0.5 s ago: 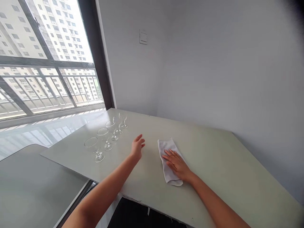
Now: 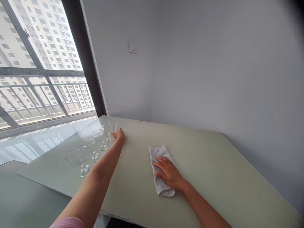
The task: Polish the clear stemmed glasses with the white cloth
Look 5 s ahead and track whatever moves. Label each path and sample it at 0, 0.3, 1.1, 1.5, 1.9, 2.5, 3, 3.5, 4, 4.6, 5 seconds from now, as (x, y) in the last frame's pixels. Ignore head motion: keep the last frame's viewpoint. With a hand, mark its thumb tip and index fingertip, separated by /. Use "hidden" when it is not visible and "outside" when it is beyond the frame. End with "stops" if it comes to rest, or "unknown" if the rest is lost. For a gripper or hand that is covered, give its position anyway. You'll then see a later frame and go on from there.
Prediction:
white cloth: (161, 168) (162, 169) (164, 168) (164, 168) (163, 168) (162, 172) (164, 179) (175, 160) (155, 160) (159, 161) (163, 168)
small clear stemmed glass: hidden hidden (142, 139) (155, 150) (156, 151) (155, 148) (153, 144) (152, 144) (157, 153) (159, 153) (160, 160)
right hand: (157, 173)/(154, 163) (158, 172)/(155, 163) (178, 176)/(174, 175) (182, 180)/(178, 183) (177, 169)/(174, 170) (158, 202)/(159, 193) (155, 179)/(157, 170) (178, 149)/(173, 153) (158, 159)/(154, 157) (164, 156)/(161, 157) (164, 172)/(162, 169)

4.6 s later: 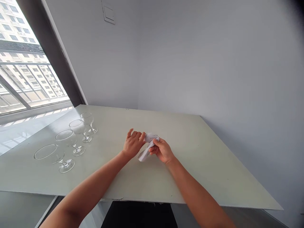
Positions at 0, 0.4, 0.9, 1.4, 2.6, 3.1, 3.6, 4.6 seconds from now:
white cloth: (149, 145) (152, 151) (152, 145) (154, 144) (153, 151) (158, 130) (157, 142) (148, 155)
small clear stemmed glass: (148, 138) (147, 145) (148, 140) (149, 139) (144, 153) (141, 137) (154, 144) (144, 140)
left hand: (144, 140)/(145, 135) (149, 151)/(143, 151) (148, 143)/(148, 137) (146, 143)/(148, 138) (145, 151)/(142, 157) (143, 139)/(140, 143) (152, 148)/(151, 143) (148, 140)/(148, 133)
right hand: (153, 140)/(150, 142) (154, 154)/(151, 152) (157, 139)/(153, 143) (156, 140)/(155, 142) (157, 159)/(156, 161) (153, 144)/(153, 134) (162, 135)/(160, 141) (149, 147)/(148, 149)

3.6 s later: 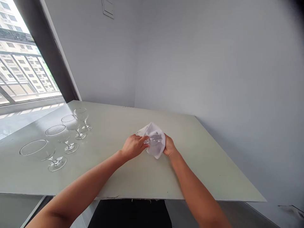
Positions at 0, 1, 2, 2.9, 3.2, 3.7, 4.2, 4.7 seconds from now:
white cloth: (154, 139) (145, 151) (148, 150) (143, 152) (144, 156) (145, 152) (146, 152) (139, 153)
small clear stemmed glass: (152, 139) (142, 135) (135, 131) (131, 130) (143, 135) (183, 122) (189, 122) (187, 121)
left hand: (149, 145)/(148, 140) (146, 137)/(145, 130) (136, 129)/(136, 130) (138, 129)/(130, 120) (149, 142)/(145, 129) (145, 140)/(144, 135) (139, 139)/(143, 134) (122, 125)/(117, 118)
right hand: (159, 132)/(157, 138) (146, 143)/(145, 146) (144, 143)/(144, 140) (148, 140)/(148, 135) (142, 143)/(141, 144) (180, 125)/(180, 126) (185, 126)/(188, 125) (140, 154)/(136, 148)

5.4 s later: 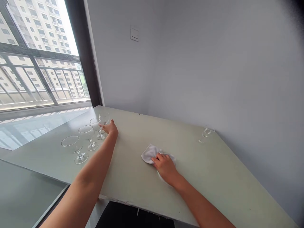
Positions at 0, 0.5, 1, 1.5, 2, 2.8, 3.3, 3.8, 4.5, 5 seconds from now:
white cloth: (156, 158) (172, 149) (167, 154) (160, 155) (164, 151) (164, 155) (164, 154) (166, 153) (174, 145) (169, 144)
clear stemmed glass: (105, 122) (142, 125) (158, 142) (160, 145) (164, 146) (163, 149) (165, 146) (166, 146) (161, 146) (162, 149)
left hand: (112, 121)/(103, 123) (146, 130)/(141, 128) (159, 147)/(157, 138) (159, 150)/(157, 140) (160, 150)/(162, 141) (158, 152)/(159, 151) (159, 150)/(160, 147) (158, 149)/(161, 145) (156, 148)/(155, 147) (159, 155)/(157, 153)
right hand: (155, 163)/(152, 162) (179, 142)/(175, 144) (173, 146)/(168, 141) (168, 150)/(164, 142) (170, 147)/(166, 149) (167, 157)/(166, 158) (171, 147)/(167, 149) (171, 148)/(167, 149) (176, 150)/(170, 145) (165, 153)/(161, 151)

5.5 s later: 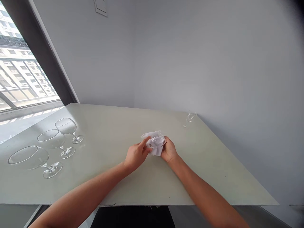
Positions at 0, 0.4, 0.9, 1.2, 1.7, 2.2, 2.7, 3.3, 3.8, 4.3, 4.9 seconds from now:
white cloth: (154, 142) (150, 141) (149, 150) (144, 156) (141, 144) (147, 146) (149, 151) (147, 154) (146, 149) stops
clear stemmed glass: (155, 142) (148, 136) (148, 138) (140, 140) (131, 136) (132, 134) (131, 133) (142, 147) (176, 123) (179, 119) (185, 117)
left hand: (149, 149)/(151, 139) (144, 143)/(143, 133) (145, 142)/(147, 134) (143, 139)/(145, 133) (135, 131)/(133, 133) (133, 130)/(133, 127) (140, 139)/(132, 124) (150, 153)/(139, 134) (148, 148)/(148, 137) (146, 148)/(148, 140) (146, 147)/(149, 140)
right hand: (160, 136)/(161, 140) (155, 139)/(152, 137) (148, 143)/(145, 141) (147, 147)/(144, 150) (144, 157)/(140, 154) (150, 142)/(150, 138) (152, 140)/(150, 141) (147, 147)/(147, 143) (169, 127)/(170, 130) (174, 122)/(175, 125) (180, 121)/(182, 124)

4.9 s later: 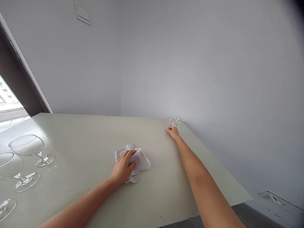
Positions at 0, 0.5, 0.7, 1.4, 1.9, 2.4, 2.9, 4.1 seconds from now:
white cloth: (134, 161) (134, 162) (134, 162) (128, 165) (133, 167) (140, 155) (146, 149) (137, 167)
clear stemmed glass: (31, 148) (31, 148) (31, 148) (31, 148) (31, 153) (81, 138) (122, 144) (129, 150)
left hand: (134, 161)/(137, 152) (134, 161)/(136, 153) (131, 155)/(132, 150) (69, 144)/(57, 147) (54, 147)/(28, 153) (90, 137)/(84, 139) (127, 150)/(124, 149) (130, 155)/(125, 146)
right hand: (167, 129)/(169, 131) (168, 129)/(169, 129) (167, 131)/(167, 130) (131, 166)/(126, 162) (131, 168)/(134, 165) (146, 146)/(145, 150) (155, 143)/(153, 141) (137, 160)/(132, 150)

